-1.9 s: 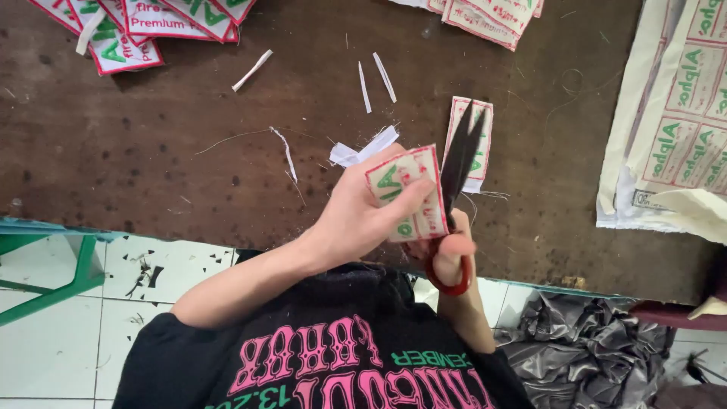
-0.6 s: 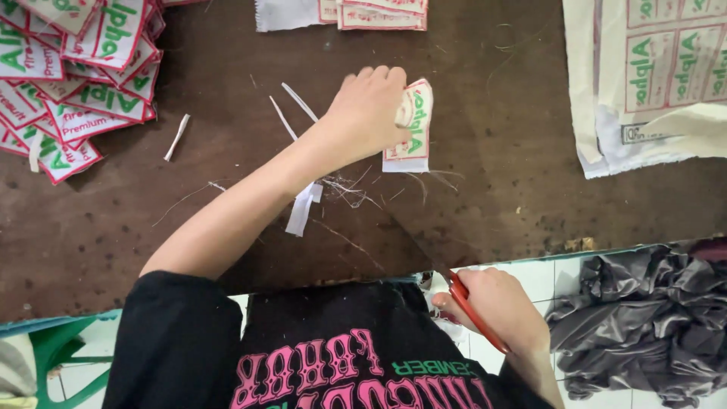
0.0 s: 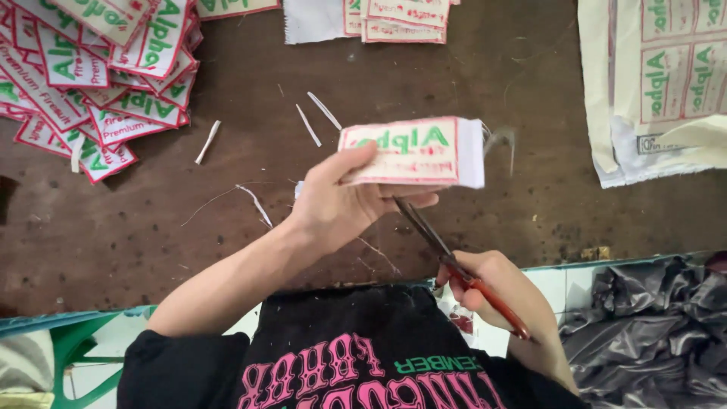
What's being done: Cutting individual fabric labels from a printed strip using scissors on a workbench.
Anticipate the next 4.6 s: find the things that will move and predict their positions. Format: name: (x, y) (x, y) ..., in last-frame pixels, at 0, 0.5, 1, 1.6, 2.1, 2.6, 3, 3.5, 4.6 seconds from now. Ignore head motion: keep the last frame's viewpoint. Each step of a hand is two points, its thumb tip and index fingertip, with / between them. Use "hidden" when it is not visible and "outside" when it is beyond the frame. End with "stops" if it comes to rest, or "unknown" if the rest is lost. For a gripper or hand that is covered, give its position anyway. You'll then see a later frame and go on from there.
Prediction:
red-handled scissors: (450, 261) (447, 244) (425, 232) (410, 231) (412, 231) (408, 228) (404, 225) (398, 218) (402, 212)
Alpha fabric label: (407, 152) (343, 126) (346, 159) (310, 172) (319, 179) (316, 184) (315, 184) (321, 188) (334, 199)
left hand: (375, 145)/(421, 147) (326, 146)/(342, 112) (384, 270)/(370, 175) (381, 181)/(387, 152) (388, 179)/(387, 158) (387, 186)/(386, 158) (388, 182)/(384, 153) (380, 183)/(376, 157) (357, 182)/(362, 163)
right hand: (480, 294)/(446, 291) (484, 291)/(412, 241) (437, 281)/(397, 235) (397, 263)/(402, 238) (418, 265)/(393, 246) (416, 268)/(396, 247) (410, 268)/(397, 254) (404, 262)/(394, 255) (407, 262)/(395, 254)

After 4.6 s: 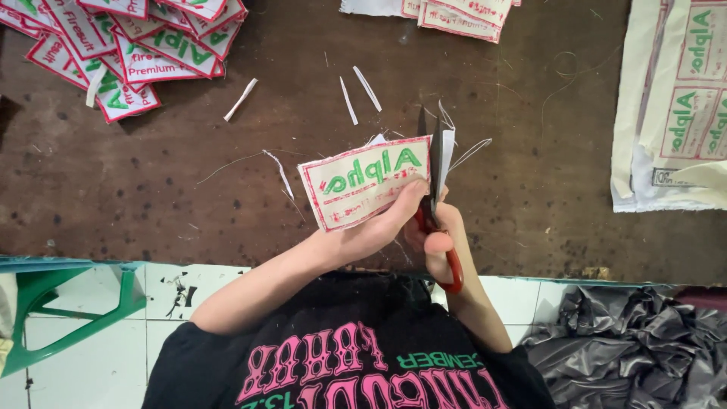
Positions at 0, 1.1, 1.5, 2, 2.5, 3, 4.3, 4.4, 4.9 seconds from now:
red-handled scissors: (434, 204) (450, 202) (489, 195) (483, 186) (451, 241) (442, 233) (432, 215) (431, 217) (430, 221)
Alpha fabric label: (367, 182) (364, 195) (407, 215) (407, 203) (363, 148) (360, 157) (361, 159) (365, 164) (366, 170)
left hand: (392, 167)/(402, 149) (382, 243)/(389, 237) (374, 243)/(363, 247) (434, 268)/(443, 175) (396, 150)/(430, 191) (399, 167)/(418, 179) (402, 171)/(408, 164) (408, 172)/(412, 163) (410, 174)/(411, 161)
right hand: (440, 255)/(416, 246) (442, 233)/(417, 234) (436, 210)/(442, 206) (434, 199)/(427, 205) (461, 278)/(421, 247) (449, 273)/(410, 245) (450, 263)/(409, 246) (456, 268)/(406, 247) (454, 271)/(402, 249)

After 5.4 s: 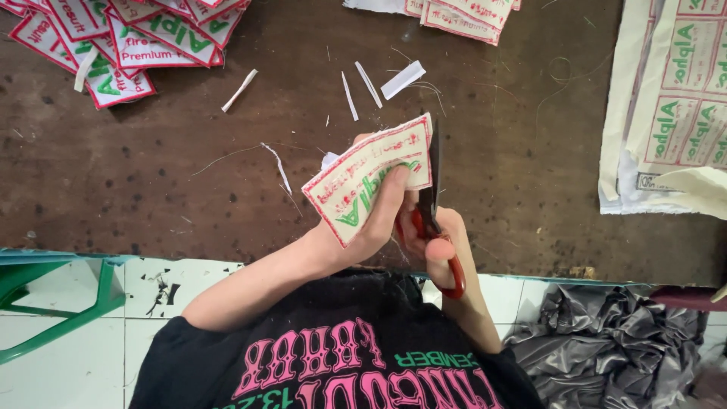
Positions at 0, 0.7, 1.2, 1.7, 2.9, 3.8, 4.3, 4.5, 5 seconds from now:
red-handled scissors: (431, 218) (434, 218) (440, 210) (439, 236) (430, 235) (422, 232) (421, 229) (422, 230) (421, 220)
Alpha fabric label: (370, 176) (377, 197) (375, 185) (363, 155) (369, 147) (365, 149) (362, 150) (370, 155) (368, 145)
left hand: (422, 187)/(423, 175) (424, 209)/(426, 188) (413, 192)/(417, 170) (384, 187)/(399, 192) (407, 180)/(399, 184) (405, 179)/(399, 182) (405, 181)/(397, 186) (405, 187)/(399, 195) (398, 164)/(391, 181)
right hand: (442, 258)/(412, 248) (437, 267)/(393, 226) (464, 258)/(411, 249) (461, 269)/(423, 261) (449, 267)/(432, 259) (442, 269)/(425, 263) (443, 271)/(432, 258) (440, 273)/(420, 256) (437, 263)/(426, 251)

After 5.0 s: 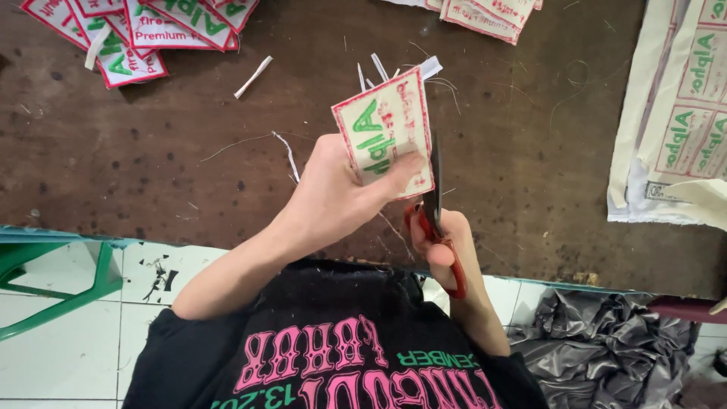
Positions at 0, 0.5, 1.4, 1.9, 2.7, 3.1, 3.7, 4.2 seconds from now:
red-handled scissors: (433, 216) (432, 217) (437, 217) (440, 218) (468, 208) (496, 222) (501, 233) (459, 242)
Alpha fabric label: (387, 136) (385, 151) (396, 173) (408, 189) (371, 171) outside stops
strip of printed Alpha labels: (491, 10) (491, 10) (491, 10) (491, 10) (491, 10) (491, 10) outside (477, 101)
left hand: (415, 158)/(407, 175) (417, 168)/(408, 179) (421, 199)/(427, 174) (420, 174)/(419, 167) (370, 125)/(364, 113) unknown
right hand: (450, 260)/(435, 248) (445, 256)/(427, 246) (441, 260)/(420, 242) (444, 273)/(421, 261) (484, 233)/(433, 240) (512, 254)/(462, 248) (509, 255)/(465, 263) (497, 262)/(429, 287)

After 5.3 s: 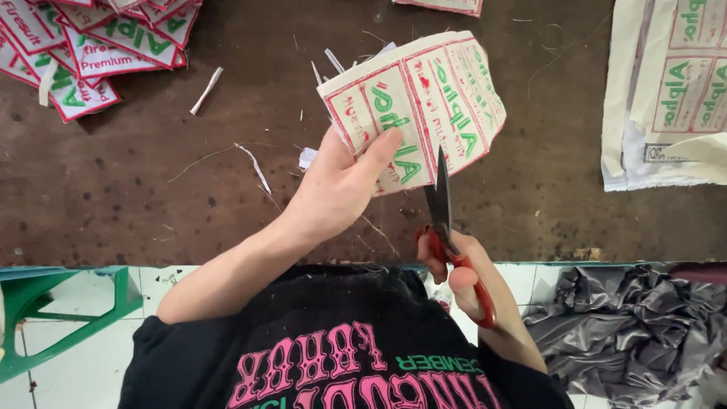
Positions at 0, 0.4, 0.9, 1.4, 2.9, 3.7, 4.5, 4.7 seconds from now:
red-handled scissors: (444, 236) (442, 234) (440, 232) (437, 230) (425, 221) (421, 226) (420, 221) (418, 217)
strip of printed Alpha labels: (415, 111) (411, 113) (405, 119) (398, 118) (416, 138) (408, 143) (416, 151) (417, 152)
left hand: (391, 135)/(403, 97) (391, 136)/(406, 97) (394, 139)/(410, 101) (388, 138)/(404, 99) (404, 153)/(413, 123) (399, 157)/(404, 125) (405, 167)/(410, 142) (405, 165)/(409, 138)
right hand: (471, 289)/(416, 262) (461, 280)/(427, 264) (479, 282)/(418, 257) (470, 280)/(421, 260) (455, 272)/(402, 249) (444, 274)/(398, 256) (452, 257)/(396, 254) (446, 261)/(396, 252)

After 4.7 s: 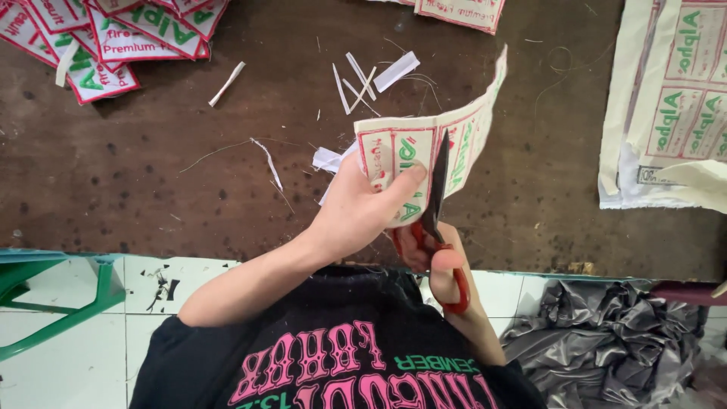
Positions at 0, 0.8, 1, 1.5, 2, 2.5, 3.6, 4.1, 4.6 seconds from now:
red-handled scissors: (431, 220) (430, 215) (428, 213) (426, 212) (428, 208) (426, 209) (435, 166) (459, 151) (473, 150)
strip of printed Alpha labels: (438, 157) (444, 152) (447, 150) (447, 149) (450, 150) (449, 151) (420, 144) (399, 141) (398, 147)
Alpha fabric label: hidden hidden hidden hidden hidden hidden (378, 171) (333, 168) (343, 202)
left hand: (424, 169)/(429, 144) (418, 159)/(417, 152) (422, 148)/(412, 153) (422, 157)/(400, 173) (425, 162)/(407, 174) (420, 161)/(401, 174) (391, 158)/(399, 155) (346, 166)/(347, 166) (346, 184)/(353, 165)
right hand: (460, 264)/(404, 254) (442, 262)/(414, 259) (443, 265)/(410, 260) (441, 254)/(401, 249) (446, 249)/(407, 252) (459, 249)/(407, 251) (412, 179)/(395, 211) (427, 153)/(404, 180) (439, 156)/(412, 177)

